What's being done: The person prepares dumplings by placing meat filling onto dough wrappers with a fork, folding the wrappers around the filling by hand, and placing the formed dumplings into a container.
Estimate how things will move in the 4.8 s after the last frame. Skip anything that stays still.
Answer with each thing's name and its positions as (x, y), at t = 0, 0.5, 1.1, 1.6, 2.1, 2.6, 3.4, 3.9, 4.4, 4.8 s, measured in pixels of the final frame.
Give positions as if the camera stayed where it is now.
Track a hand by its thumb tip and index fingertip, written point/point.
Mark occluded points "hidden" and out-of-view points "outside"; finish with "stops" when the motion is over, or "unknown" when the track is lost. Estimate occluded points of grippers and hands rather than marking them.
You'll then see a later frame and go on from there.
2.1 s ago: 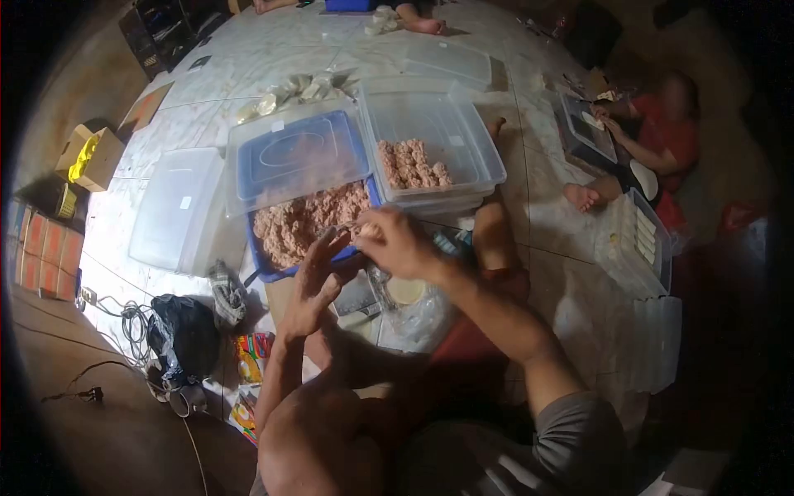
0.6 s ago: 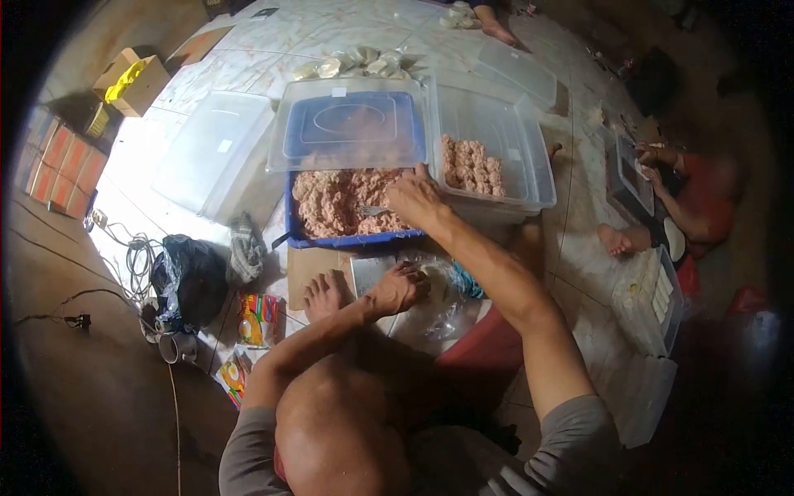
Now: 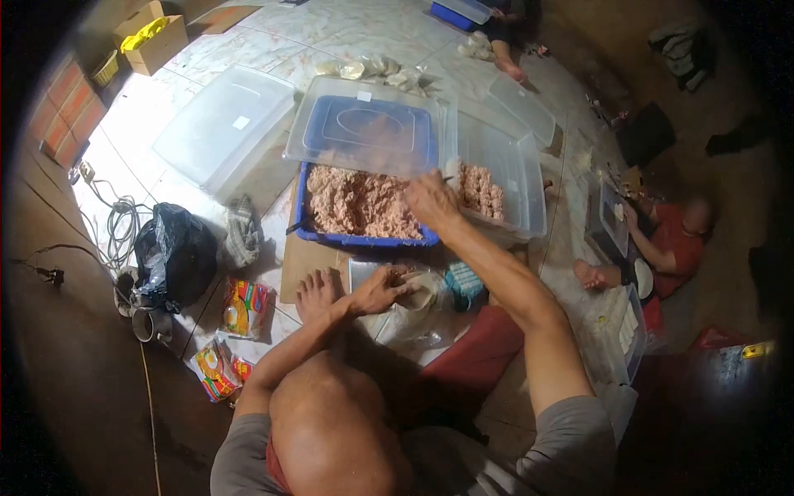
metal fork: (399, 185) (420, 206) (427, 225) (399, 240) (415, 228) (431, 217) (416, 239) (413, 243) (454, 260) (452, 259)
round dough wrapper / meat dumpling: (419, 291) (390, 268) (384, 218) (386, 240) (399, 235) (382, 237) (392, 243) (402, 247) (396, 252) (388, 247)
left hand: (415, 287)/(420, 279) (384, 260)/(388, 256) (345, 198)/(377, 201) (339, 190)/(379, 191) (352, 191)/(398, 207) (347, 190)/(370, 209) (375, 197)/(384, 204) (352, 199)/(414, 209) (349, 214)/(394, 224) (337, 211)/(381, 223)
right hand: (419, 188)/(423, 188) (437, 208)/(440, 212) (443, 228)/(440, 222) (417, 263)/(410, 244) (434, 244)/(427, 234) (440, 229)/(439, 217) (426, 241)/(426, 239) (422, 241)/(422, 235) (466, 275)/(465, 270) (455, 276)/(457, 272)

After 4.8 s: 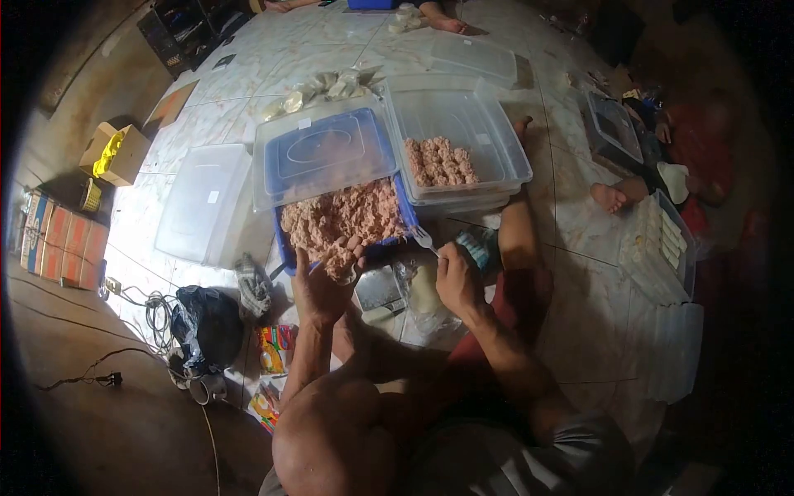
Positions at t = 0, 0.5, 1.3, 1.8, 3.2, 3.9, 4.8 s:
metal fork: (428, 244) (400, 247) (372, 266) (414, 249) (361, 268) (388, 245) (386, 279)
round dough wrapper / meat dumpling: (339, 264) (322, 259) (344, 271) (340, 271) (333, 267) (366, 270) (344, 266)
left hand: (295, 247)/(344, 238) (281, 250)/(324, 232) (300, 242)/(357, 235) (303, 253)/(344, 252) (300, 256)/(345, 248) (381, 284)/(380, 257) (373, 271)/(353, 255)
right hand: (438, 260)/(440, 255) (403, 256)/(402, 261) (401, 267)/(388, 263) (437, 260)/(435, 256) (394, 272)/(387, 273) (394, 254)/(395, 245) (405, 286)/(405, 287)

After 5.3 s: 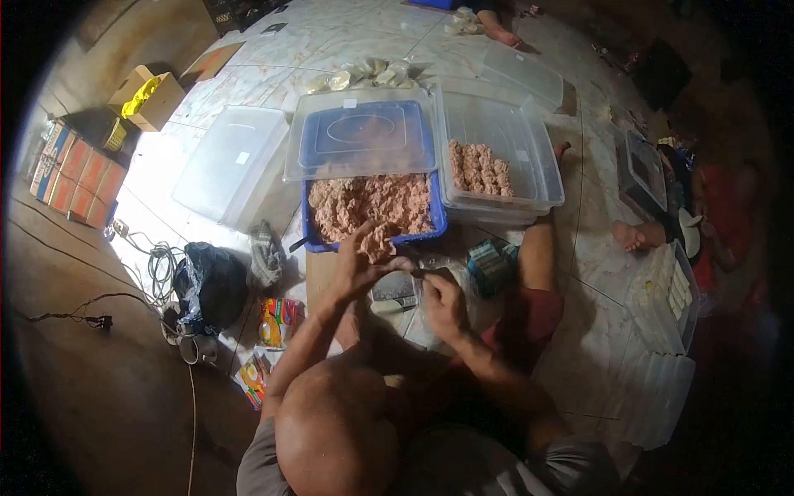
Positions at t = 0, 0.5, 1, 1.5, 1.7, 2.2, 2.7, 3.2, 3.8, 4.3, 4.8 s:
metal fork: (413, 273) (426, 265) (418, 273) (430, 258) (406, 272) (403, 265) (435, 254) (422, 256) (414, 266) (434, 224) (426, 217)
round dough wrapper / meat dumpling: (377, 244) (361, 254) (384, 259) (361, 255) (381, 268) (378, 262) (372, 264) (381, 257) (389, 259) (393, 247) (513, 138)
left hand: (409, 259)/(391, 231) (387, 264)/(376, 241) (397, 261)/(382, 253) (386, 274)/(373, 245) (395, 277)/(389, 257) (400, 277)/(390, 253) (398, 278)/(389, 252) (402, 271)/(386, 253) (404, 264)/(395, 245) (380, 255)/(386, 236) (420, 302)/(416, 297)
right hand: (426, 285)/(422, 278) (439, 283)/(437, 275) (428, 287)/(427, 284) (439, 277)/(439, 277) (432, 287)/(427, 281) (427, 275)/(426, 273) (450, 273)/(450, 271) (439, 275)/(441, 272) (437, 279)/(437, 278) (400, 239)/(401, 214) (505, 136)/(508, 127)

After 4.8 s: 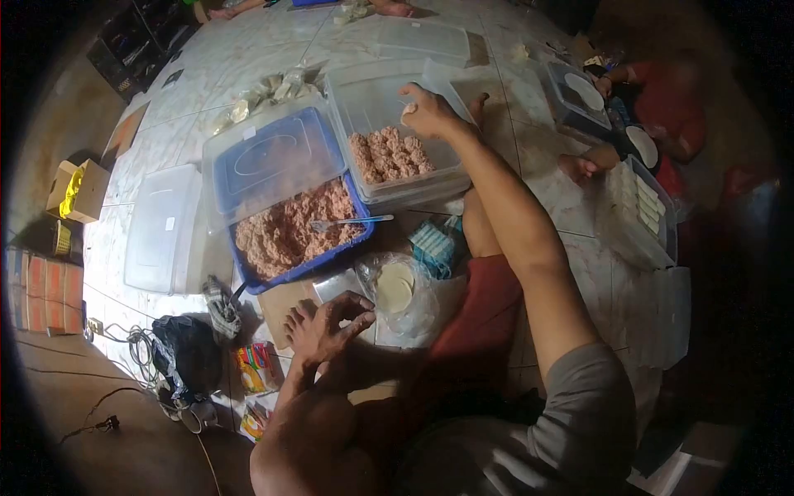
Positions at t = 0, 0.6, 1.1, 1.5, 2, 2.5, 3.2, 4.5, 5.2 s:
metal fork: (349, 222) (349, 222) (349, 222) (349, 222) (349, 222) (349, 222) (274, 213) (323, 279) (347, 278)
round dough wrapper / meat dumpling: (411, 110) (407, 131) hidden hidden hidden hidden hidden hidden hidden
round dough wrapper / meat dumpling: (395, 291) (395, 291) (395, 291) hidden hidden hidden (366, 299) (293, 281) (264, 322)
teal checked cloth: (435, 247) (435, 247) (422, 240) (324, 269) (337, 293) (415, 263) (420, 256) stops
left hand: (365, 313)/(362, 308) (361, 310)/(358, 305) (337, 276)/(315, 241) (345, 257)/(337, 224) (358, 290)/(344, 211) (388, 304)/(384, 298) (373, 311)/(375, 304) (241, 272)/(288, 242) (228, 310)/(255, 296)
right hand: (403, 112)/(405, 100) (426, 115)/(428, 109) (434, 215)/(431, 214) (318, 276)/(323, 245) (345, 288)/(320, 284) (422, 245)/(427, 239) (281, 204)/(280, 204) (342, 283)/(327, 279) (367, 287)/(359, 286)

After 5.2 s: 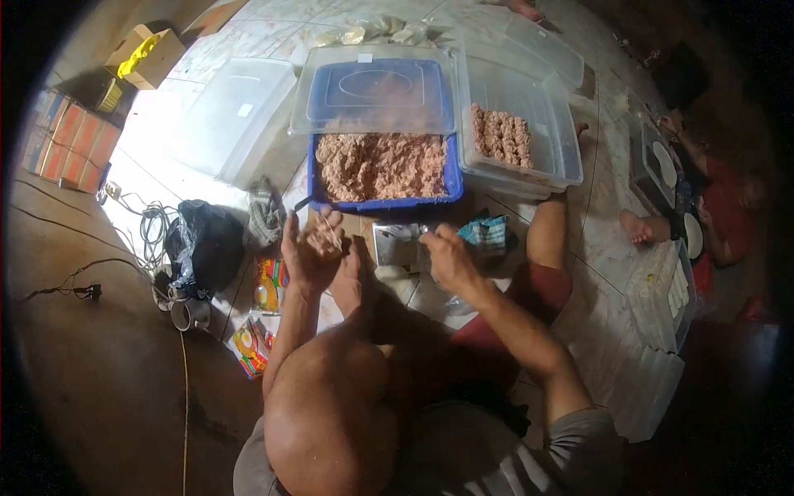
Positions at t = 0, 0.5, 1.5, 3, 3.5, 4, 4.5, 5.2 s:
metal fork: (414, 232) (394, 257) (396, 252) (428, 250) (417, 254) (423, 252) (419, 234) (428, 240)
round dough wrapper / meat dumpling: (324, 241) (364, 256) (370, 241) (379, 222) (399, 222) (402, 218) (392, 219) (391, 228)
left hand: (288, 214)/(325, 211) (328, 225)/(372, 231) (346, 206)/(388, 212) (407, 237)/(393, 200) (431, 252)/(413, 218) (431, 245)/(410, 214) (403, 231)/(397, 217) (399, 248)/(389, 212)
right hand: (435, 248)/(427, 243) (417, 256)/(408, 250) (433, 263)/(422, 255) (442, 268)/(435, 268) (424, 266)/(423, 263) (429, 265)/(430, 263) (443, 251)/(436, 242) (458, 261)/(449, 254)

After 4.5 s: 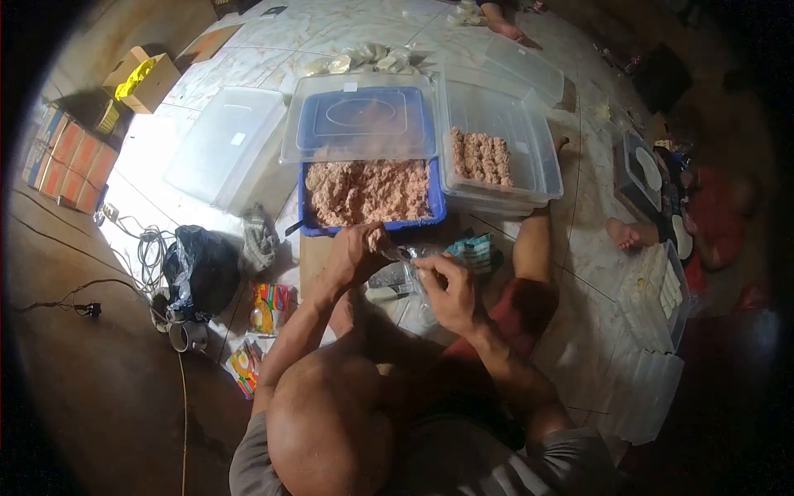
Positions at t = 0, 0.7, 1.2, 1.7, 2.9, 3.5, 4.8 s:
metal fork: (404, 255) (411, 262) (417, 262) (412, 260) (420, 244) (417, 241) (415, 240)
left hand: (389, 253)/(382, 240) (386, 270)/(376, 235) (392, 265)/(387, 235) (399, 261)/(389, 239) (405, 261)/(390, 238) (394, 260)/(377, 243) (391, 269)/(382, 241)
right hand: (425, 270)/(419, 262) (440, 278)/(432, 272) (446, 267)/(438, 259) (435, 274)/(430, 267) (444, 263)/(440, 255) (437, 255)/(434, 250) (445, 257)/(441, 254)

